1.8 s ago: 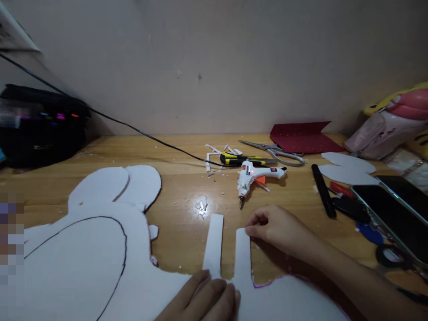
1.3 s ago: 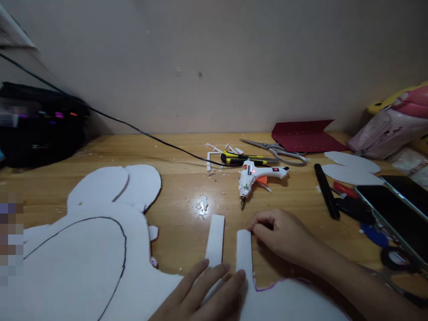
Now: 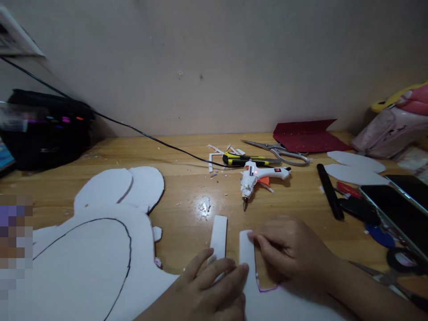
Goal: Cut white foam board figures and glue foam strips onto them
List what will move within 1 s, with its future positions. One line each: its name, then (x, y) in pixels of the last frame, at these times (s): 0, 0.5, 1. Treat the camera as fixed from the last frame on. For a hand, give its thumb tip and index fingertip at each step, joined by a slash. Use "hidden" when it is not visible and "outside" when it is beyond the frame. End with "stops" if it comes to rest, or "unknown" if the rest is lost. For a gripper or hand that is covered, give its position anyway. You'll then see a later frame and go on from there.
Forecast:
left hand: (241, 306)/(242, 301) (239, 294)/(241, 299) (243, 311)/(241, 298)
right hand: (255, 236)/(263, 257) (252, 231)/(256, 250) (273, 215)/(270, 222)

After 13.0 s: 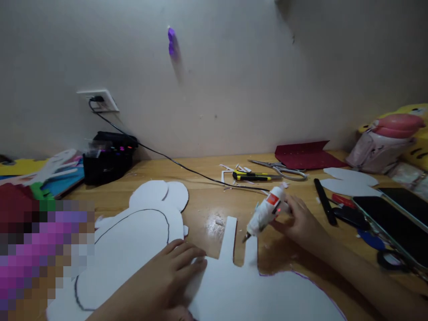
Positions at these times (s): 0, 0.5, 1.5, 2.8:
white hot glue gun: (269, 208) (265, 233) (263, 233) (267, 234)
left hand: (200, 320)/(208, 270) (200, 294)/(211, 265) (197, 292)/(210, 266) (196, 289)/(210, 265)
right hand: (269, 214)/(273, 205) (274, 226)/(270, 218) (280, 226)/(269, 217) (282, 225)/(273, 218)

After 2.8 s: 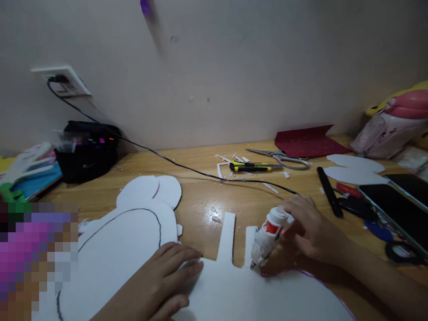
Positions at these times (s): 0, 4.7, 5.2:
white hot glue gun: (270, 234) (318, 175) (317, 170)
white foam board ant figure: (214, 290) (229, 247) (229, 246)
left hand: (192, 303)/(208, 271) (216, 285)/(213, 230) (210, 287)/(217, 264)
right hand: (287, 223)/(277, 216) (307, 179)/(308, 185) (308, 182)/(303, 185)

